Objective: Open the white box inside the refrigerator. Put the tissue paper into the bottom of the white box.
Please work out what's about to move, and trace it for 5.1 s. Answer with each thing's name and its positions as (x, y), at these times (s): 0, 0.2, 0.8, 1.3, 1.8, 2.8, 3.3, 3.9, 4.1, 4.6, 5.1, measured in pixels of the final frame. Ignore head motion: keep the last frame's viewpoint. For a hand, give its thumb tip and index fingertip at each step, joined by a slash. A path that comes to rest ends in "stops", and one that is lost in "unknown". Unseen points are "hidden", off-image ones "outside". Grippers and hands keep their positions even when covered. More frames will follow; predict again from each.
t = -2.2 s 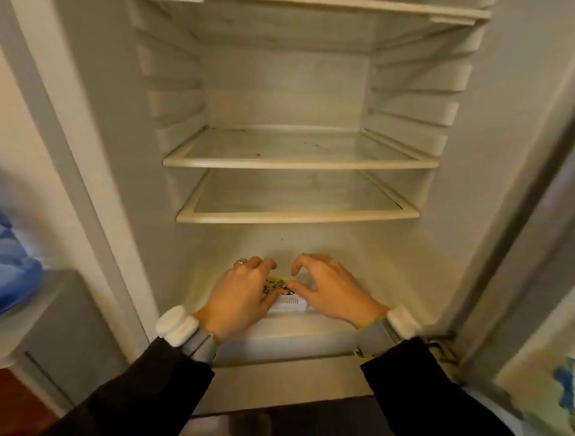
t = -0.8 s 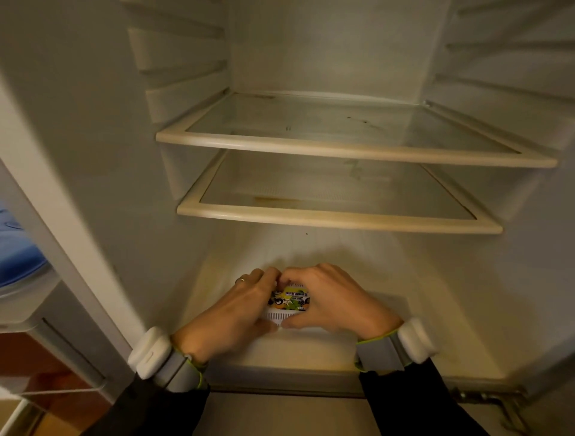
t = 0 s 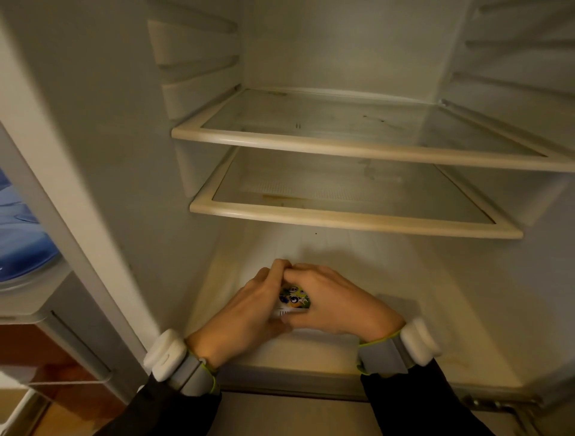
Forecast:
white vented box lid with colorful label: (295, 298) (298, 300) (315, 306) (326, 305) (334, 285) (324, 270) stops
white plastic box base: hidden hidden (310, 327) (322, 326) (314, 317) (326, 315) (326, 320) (326, 327) stops
folded white tissue paper: hidden hidden hidden hidden hidden (399, 312) (412, 317) (331, 304) (322, 309) stops
left hand: (297, 321)/(297, 272) (301, 325)/(298, 280) (302, 326)/(305, 276) (304, 329)/(314, 281) (299, 331)/(299, 254) (318, 331)/(314, 290) (396, 325)/(401, 297) (323, 311)/(325, 288) (316, 321)/(316, 295) (310, 316)/(312, 292) (310, 318)/(308, 296)
right hand: (282, 318)/(279, 292) (285, 321)/(281, 298) (327, 336)/(315, 285) (343, 328)/(331, 289) (355, 314)/(343, 278) (396, 331)/(393, 286) (406, 335)/(398, 301) (332, 313)/(324, 286) (323, 321)/(317, 294) (329, 321)/(327, 296) (328, 322)/(325, 299)

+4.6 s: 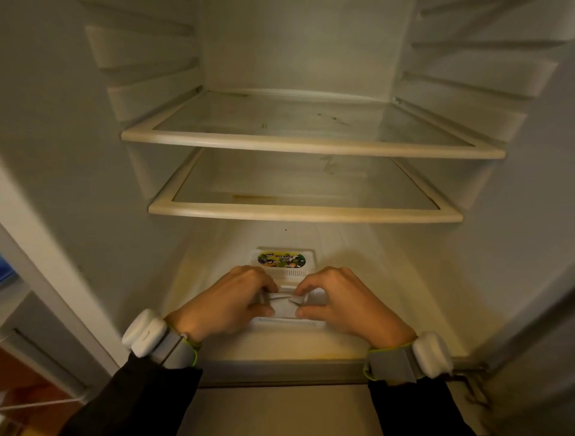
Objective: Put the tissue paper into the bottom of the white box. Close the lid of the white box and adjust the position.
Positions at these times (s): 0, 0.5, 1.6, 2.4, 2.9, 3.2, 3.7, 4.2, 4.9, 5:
white vented box lid with colorful label: (282, 262) (282, 262) (284, 263) (295, 287) (292, 295) stops
left hand: (277, 308)/(279, 286) (277, 310)/(276, 289) (268, 269)/(271, 261) (277, 303)/(291, 264) (274, 313)/(289, 271) (273, 314)/(288, 275) (270, 318)/(285, 278) (271, 321)/(283, 282) (268, 321)/(278, 284) (266, 319)/(277, 279)
right hand: (295, 311)/(293, 288) (294, 312)/(291, 291) (309, 269)/(307, 267) (311, 310)/(305, 277) (305, 316)/(302, 284) (304, 318)/(302, 284) (304, 319)/(299, 284) (307, 321)/(304, 291) (323, 319)/(308, 295) (322, 320)/(308, 296)

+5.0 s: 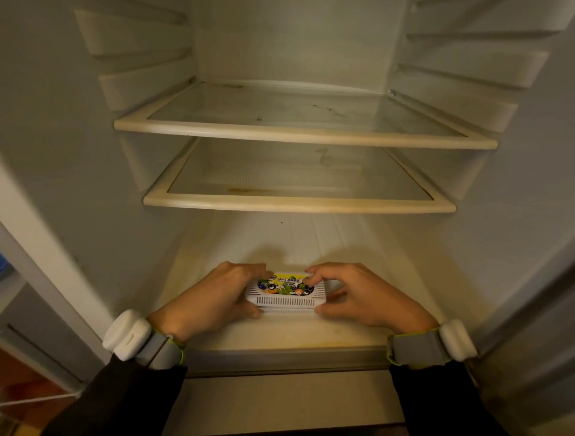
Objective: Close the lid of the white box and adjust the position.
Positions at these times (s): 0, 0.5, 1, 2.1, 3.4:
left hand: (262, 309)/(274, 270) (259, 308)/(273, 273) (263, 309)/(277, 270) (262, 308)/(274, 274) (259, 319)/(266, 279)
right hand: (318, 309)/(305, 286) (314, 309)/(302, 283) (313, 307)/(299, 279) (312, 311)/(308, 292) (311, 297)/(304, 292)

